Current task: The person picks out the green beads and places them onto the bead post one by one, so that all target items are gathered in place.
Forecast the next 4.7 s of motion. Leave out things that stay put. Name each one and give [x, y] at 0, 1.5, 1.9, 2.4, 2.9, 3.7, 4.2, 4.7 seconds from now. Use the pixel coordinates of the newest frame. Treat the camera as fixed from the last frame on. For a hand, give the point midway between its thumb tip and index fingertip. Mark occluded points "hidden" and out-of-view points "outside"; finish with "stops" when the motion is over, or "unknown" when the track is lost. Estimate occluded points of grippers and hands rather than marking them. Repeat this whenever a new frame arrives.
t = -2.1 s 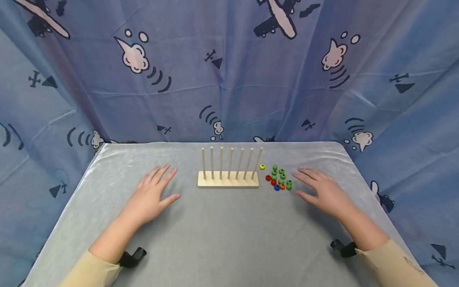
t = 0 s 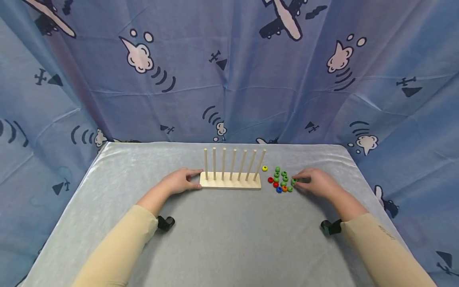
green bead: [293, 182] [274, 150] [268, 150] [264, 151] [263, 156] [257, 170] [255, 178] [254, 179]
right hand: [301, 182] [282, 151] [275, 151] [271, 153] [270, 158] [265, 172] [263, 180] [262, 182]

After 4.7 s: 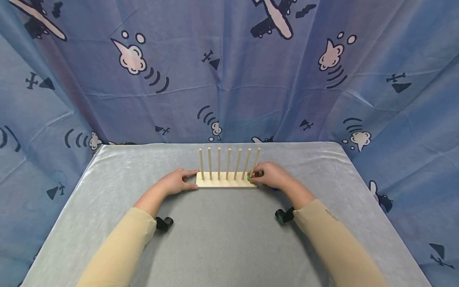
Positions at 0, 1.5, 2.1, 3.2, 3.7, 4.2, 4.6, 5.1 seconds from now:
green bead: [286, 187] [286, 187] [286, 187] [286, 177] [281, 163] [270, 152] [265, 149] [261, 148]
right hand: [258, 180] [297, 187] [293, 187] [294, 177] [288, 164] [277, 153] [272, 150] [269, 149]

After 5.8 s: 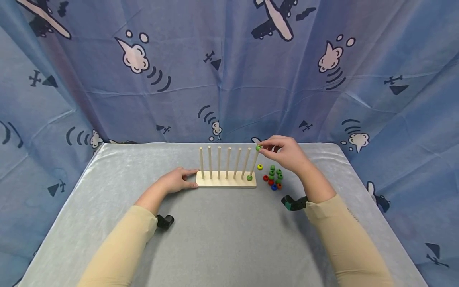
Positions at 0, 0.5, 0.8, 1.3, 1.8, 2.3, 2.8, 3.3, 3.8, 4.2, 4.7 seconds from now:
green bead: [258, 147] [257, 152] [256, 157] [254, 164] [251, 174] stops
right hand: [266, 149] [265, 153] [264, 158] [261, 166] [258, 174] [259, 178] [263, 175] [288, 177] [291, 175] [288, 171] [287, 169]

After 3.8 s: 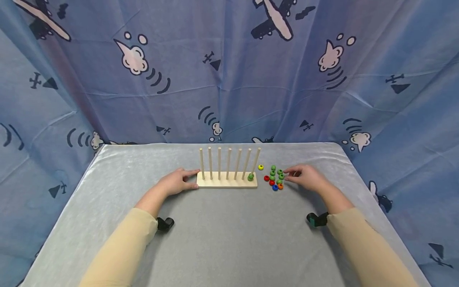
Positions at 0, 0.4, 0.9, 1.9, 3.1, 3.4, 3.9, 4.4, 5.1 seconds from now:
green bead: [280, 171] [280, 171] [280, 171] [280, 168] [274, 155] [271, 149] [264, 146] [260, 147] [258, 153]
right hand: [292, 176] [289, 171] [287, 170] [286, 170] [280, 156] [278, 151] [271, 147] [268, 148] [266, 155]

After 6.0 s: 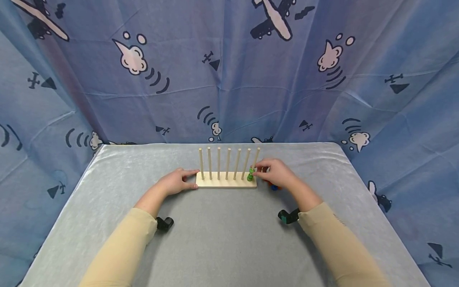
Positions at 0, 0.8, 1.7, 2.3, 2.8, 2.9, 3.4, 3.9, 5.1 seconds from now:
green bead: [278, 177] [278, 177] [278, 177] [278, 177] [279, 176] [279, 176] [280, 173] [280, 168] [264, 147]
right hand: [260, 172] [259, 173] [281, 170] [287, 175] [286, 176] [286, 176] [287, 174] [286, 169] [271, 148]

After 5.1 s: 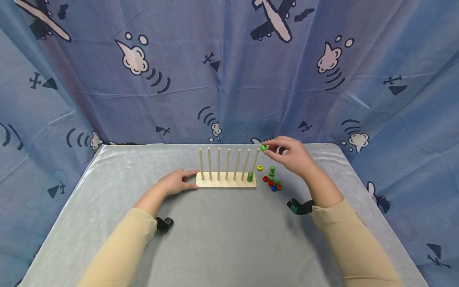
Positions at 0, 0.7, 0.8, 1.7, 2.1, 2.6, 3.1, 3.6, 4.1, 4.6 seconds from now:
green bead: [264, 147] [259, 149] [258, 150] [253, 165] [251, 171] stops
right hand: [271, 149] [265, 150] [265, 151] [261, 167] [258, 172] [261, 170] [276, 168] [283, 176] [284, 182] [283, 181]

